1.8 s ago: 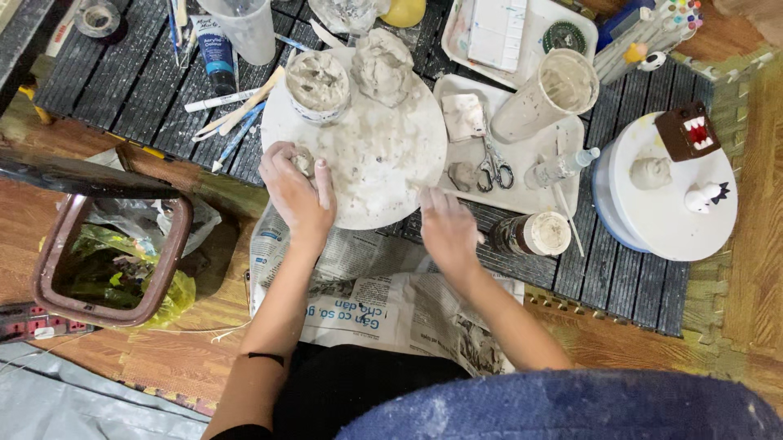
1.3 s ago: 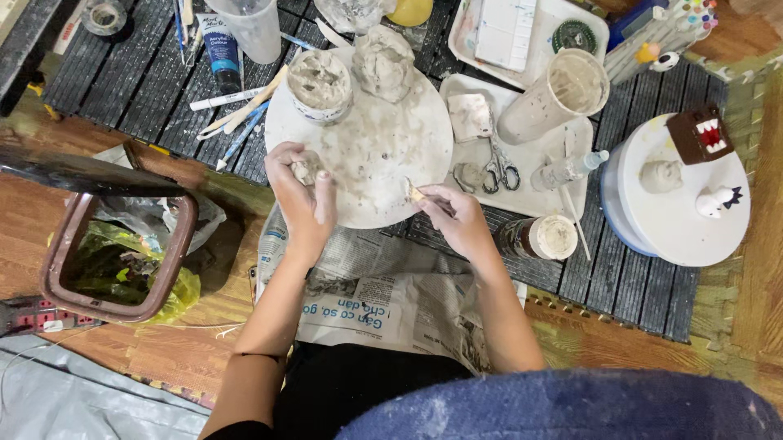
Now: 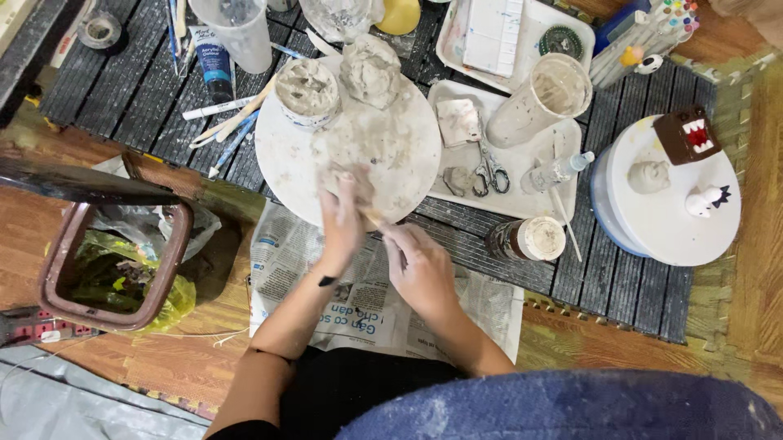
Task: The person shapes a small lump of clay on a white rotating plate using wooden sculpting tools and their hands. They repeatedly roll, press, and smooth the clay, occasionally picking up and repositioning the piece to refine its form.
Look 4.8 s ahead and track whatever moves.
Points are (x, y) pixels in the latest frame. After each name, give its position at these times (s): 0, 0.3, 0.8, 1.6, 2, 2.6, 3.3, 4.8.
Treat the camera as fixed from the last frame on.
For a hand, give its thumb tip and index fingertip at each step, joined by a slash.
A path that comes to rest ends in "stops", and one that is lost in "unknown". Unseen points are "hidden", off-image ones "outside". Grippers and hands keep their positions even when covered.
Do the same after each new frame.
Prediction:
small lump of grey clay: (349, 186) (325, 166) (298, 164) (315, 174) (343, 189) (340, 196) (337, 188) (351, 191)
flat wooden sculpting tool: (383, 225) (440, 193) (433, 194) (398, 214) (398, 202) (366, 208) (428, 176) (415, 161)
left hand: (345, 169)/(348, 168) (321, 158)/(321, 145) (303, 161)/(292, 154) (323, 171)/(311, 161) (374, 210)/(339, 169) (358, 203)/(336, 172) (343, 192)/(331, 165) (369, 213)/(348, 171)
right hand: (389, 239)/(383, 227) (442, 203)/(443, 186) (442, 211)/(438, 194) (402, 230)/(398, 211) (406, 220)/(401, 203) (380, 222)/(371, 211) (438, 190)/(435, 169) (369, 185)/(368, 181)

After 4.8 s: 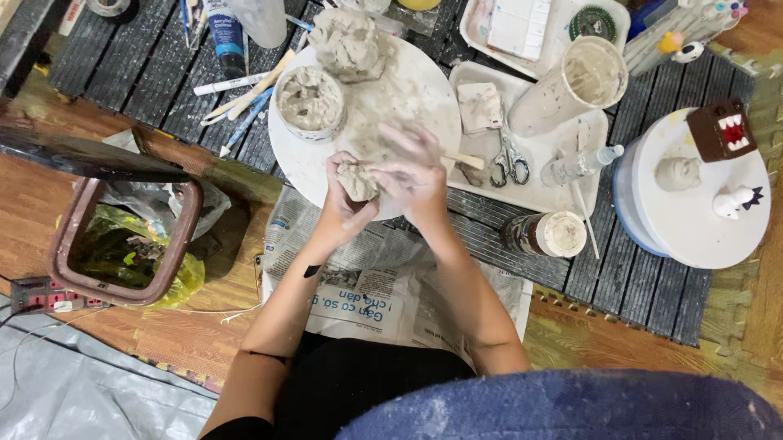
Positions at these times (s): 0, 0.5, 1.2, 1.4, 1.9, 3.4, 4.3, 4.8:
small lump of grey clay: (357, 181) (352, 179) (359, 183) (360, 180) (466, 180) (419, 178) (414, 182) (402, 186)
left hand: (375, 204)/(355, 160) (350, 208)/(345, 156) (354, 200)/(357, 161) (356, 196)/(360, 156) (344, 192)/(321, 150) (388, 210)/(390, 178) (362, 200)/(324, 156) (361, 193)/(327, 145)
right hand: (376, 176)/(375, 172) (363, 203)/(362, 168) (352, 205)/(373, 185) (366, 202)/(384, 165) (514, 155)/(478, 166) (462, 162)/(415, 153) (438, 166)/(413, 158) (426, 168)/(400, 162)

